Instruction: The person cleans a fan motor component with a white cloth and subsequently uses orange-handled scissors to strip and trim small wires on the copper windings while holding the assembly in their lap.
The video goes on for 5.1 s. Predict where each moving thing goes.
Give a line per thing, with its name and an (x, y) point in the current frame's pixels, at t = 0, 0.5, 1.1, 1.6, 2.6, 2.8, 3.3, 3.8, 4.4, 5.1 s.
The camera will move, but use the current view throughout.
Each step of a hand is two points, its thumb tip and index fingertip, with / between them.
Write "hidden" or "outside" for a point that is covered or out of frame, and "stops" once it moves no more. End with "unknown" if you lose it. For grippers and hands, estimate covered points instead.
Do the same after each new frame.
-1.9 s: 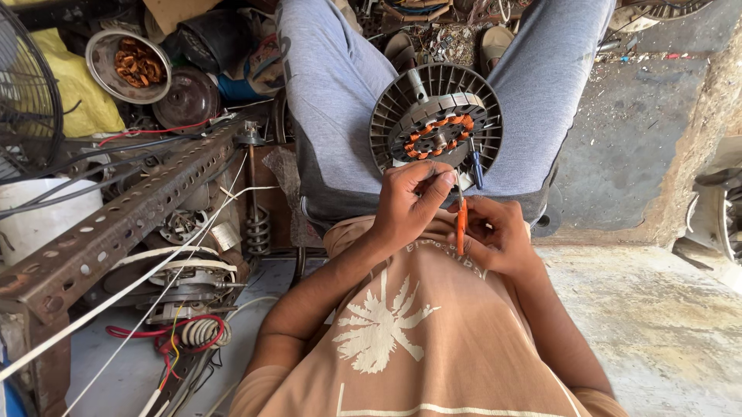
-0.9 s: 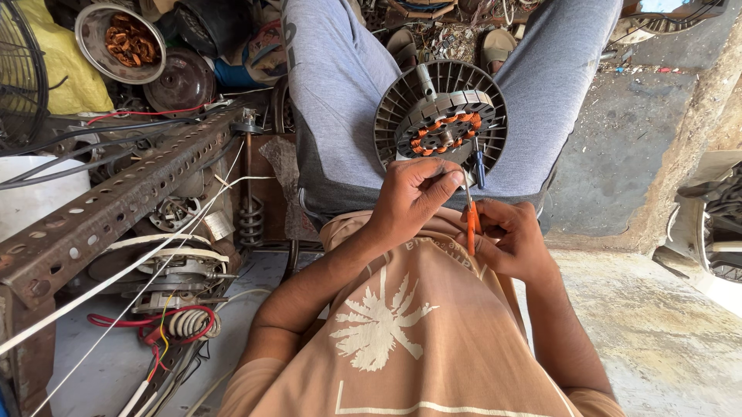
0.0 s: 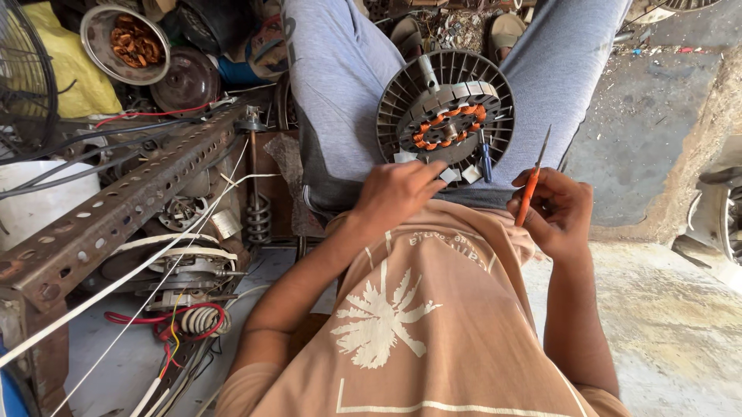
orange-handled scissors: (531, 183) (520, 192) (472, 214) (470, 216) (489, 204) (508, 196) (517, 196) (472, 215) stops
small white insulation piece: (449, 175) (455, 175) (463, 175) (461, 177) (431, 176) (412, 163) hidden hidden hidden hidden
left hand: (440, 185)/(437, 167) (454, 185)/(452, 176) (463, 181)/(464, 170) (461, 182)/(459, 176) (435, 175)/(428, 169) (413, 168)/(401, 162) (448, 182)/(457, 172) (460, 179)/(457, 176) stops
right hand: (514, 203)/(517, 186) (506, 211)/(509, 195) (464, 240)/(470, 219) (461, 240)/(466, 220) (478, 226)/(477, 211) (497, 216)/(496, 200) (502, 215)/(505, 199) (462, 239)/(470, 219) (459, 242)/(460, 221) (458, 237)/(467, 227)

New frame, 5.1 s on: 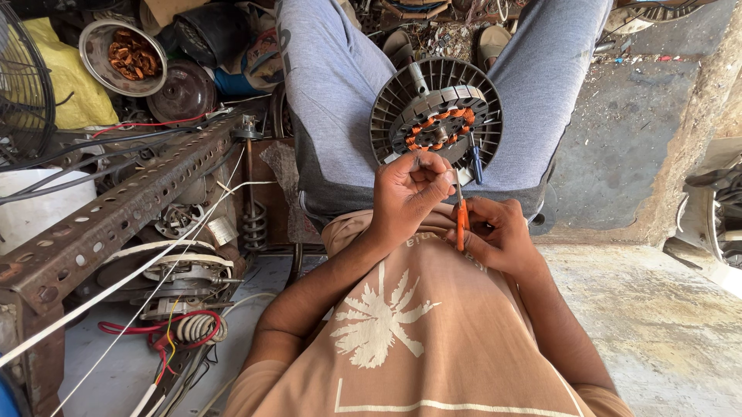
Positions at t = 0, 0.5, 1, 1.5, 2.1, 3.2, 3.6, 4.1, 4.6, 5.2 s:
orange-handled scissors: (461, 213) (515, 139) (499, 140) stops
fan motor stator with copper windings: (439, 122) (439, 122) (439, 122) (439, 122) (439, 122) (439, 122) (439, 122) (439, 122) (439, 122) (425, 130)
small white insulation piece: (452, 176) (384, 154) (396, 164) (452, 185) (450, 183) (460, 184) (458, 183) (461, 185) (459, 176) (450, 147)
left hand: (449, 178)/(444, 174) (380, 158)/(378, 153) (395, 174)/(382, 157) (440, 183)/(421, 159) (441, 189)/(420, 180) (449, 180)/(447, 177) (450, 182)/(449, 177) (452, 185)/(451, 178) (453, 180)/(451, 175) (412, 143)/(389, 103)
right hand: (451, 235)/(459, 225) (500, 160)/(514, 153) (483, 147)/(487, 142) (470, 184)/(464, 177) (457, 183)/(456, 179) (467, 190)/(465, 177) (466, 191)/(465, 178) (467, 192)/(467, 181) (461, 177)/(467, 171) (459, 147)/(466, 145)

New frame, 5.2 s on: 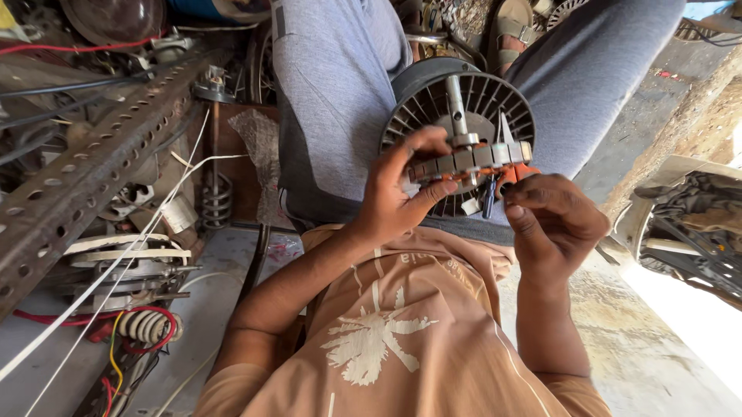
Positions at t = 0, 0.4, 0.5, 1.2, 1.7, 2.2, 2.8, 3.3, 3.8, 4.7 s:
fan motor stator with copper windings: (468, 162) (474, 157) (469, 149) (463, 155) (465, 155) (462, 149) (460, 154) (448, 151) (449, 177) (512, 166)
small white insulation piece: (501, 201) (498, 176) (487, 174) (478, 176) (468, 181) (468, 169) hidden hidden hidden hidden
left hand: (456, 184)/(444, 134) (454, 175)/(460, 121) (451, 170)/(463, 112) (446, 172)/(452, 139) (457, 174)/(451, 141) (458, 168)/(450, 140) (461, 173)/(456, 143) (463, 213)/(457, 176) (460, 219)/(442, 173) (501, 191)/(517, 153)
right hand: (511, 204)/(519, 202) (503, 173)/(513, 176) (492, 169)/(499, 172) (490, 168)/(487, 172) (477, 173)/(483, 171) (479, 162)/(478, 163) (473, 162)/(468, 160) (540, 157)/(538, 159) (492, 240)/(494, 240) (542, 194)/(538, 189)

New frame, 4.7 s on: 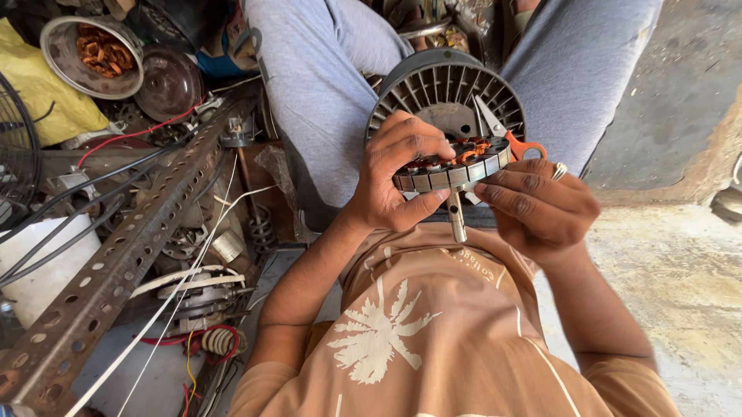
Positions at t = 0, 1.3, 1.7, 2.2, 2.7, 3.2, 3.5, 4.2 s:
fan motor stator with copper windings: (452, 166) (446, 160) (445, 159) (443, 158) (439, 155) (429, 160) (428, 152) (433, 159)
left hand: (442, 193)/(445, 155) (446, 180)/(438, 157) (444, 181)/(443, 155) (445, 180)/(441, 153) (438, 178)/(435, 147) (428, 185)/(423, 147) (422, 161)/(425, 146) (431, 197)/(431, 155)
right hand: (493, 183)/(480, 182) (463, 178)/(464, 177) (465, 178)/(462, 173) (469, 172)/(462, 173) (462, 173)/(451, 170) (448, 171)/(475, 162) (449, 176)/(480, 177) (445, 190)/(467, 194)

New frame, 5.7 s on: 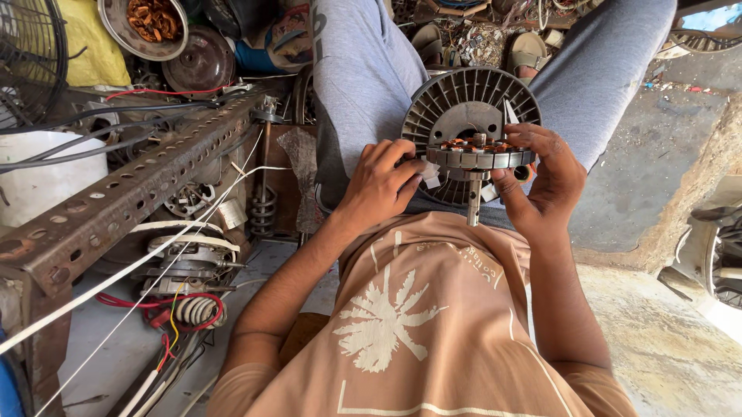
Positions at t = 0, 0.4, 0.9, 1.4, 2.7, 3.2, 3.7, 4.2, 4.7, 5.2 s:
fan motor stator with copper windings: (479, 156) (482, 156) (484, 158) (484, 158) (484, 158) (484, 158) (484, 158) (484, 158) (492, 151) (499, 141)
small white insulation piece: (427, 169) (428, 168) hidden hidden (506, 236) (515, 227) (509, 234) (504, 218) (517, 177) (513, 159)
left hand: (418, 180)/(423, 164) (421, 177)/(420, 164) (471, 230)/(467, 222) (512, 247)/(499, 236) (501, 229)/(499, 227) (509, 232)/(502, 227) (508, 231)/(505, 229) (503, 217)/(499, 215) (495, 163)/(503, 123) (499, 149)/(506, 113)
right hand: (496, 166)/(515, 140) (505, 175)/(531, 138) (474, 236)/(478, 223) (507, 241)/(509, 233) (497, 243)/(506, 231) (513, 237)/(524, 224) (511, 239)/(513, 228) (500, 225)/(509, 212) (522, 176)/(535, 177) (526, 154)/(522, 150)

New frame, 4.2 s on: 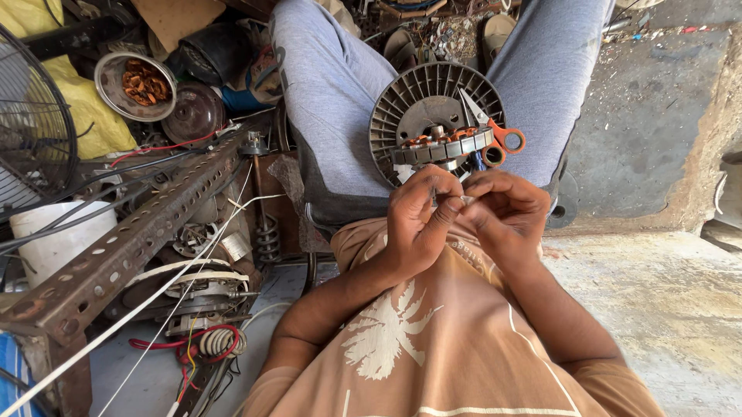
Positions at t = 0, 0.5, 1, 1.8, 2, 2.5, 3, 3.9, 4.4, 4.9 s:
fan motor stator with copper windings: (442, 146) (450, 137) (454, 127) (449, 130) (448, 130) (447, 130) (445, 125) (443, 132) (443, 137) (436, 136)
small white insulation piece: (467, 200) (474, 158) (466, 141) (453, 137) (450, 137) hidden hidden hidden hidden hidden
left hand: (462, 199)/(460, 198) (451, 149)/(445, 109) (447, 134)/(446, 99) (442, 136)/(441, 114) (441, 136)/(439, 114) (439, 135)/(437, 115) (437, 135)/(433, 114) (441, 128)/(427, 99) (438, 140)/(428, 109) (428, 130)/(424, 115)
right hand: (467, 208)/(474, 194) (479, 156)/(491, 154) (478, 134)/(472, 131) (463, 134)/(465, 132) (463, 131)/(464, 132) (459, 132)/(456, 130) (454, 132)/(449, 128) (449, 131)/(458, 123) (454, 125)/(467, 127) (448, 129)/(469, 136)

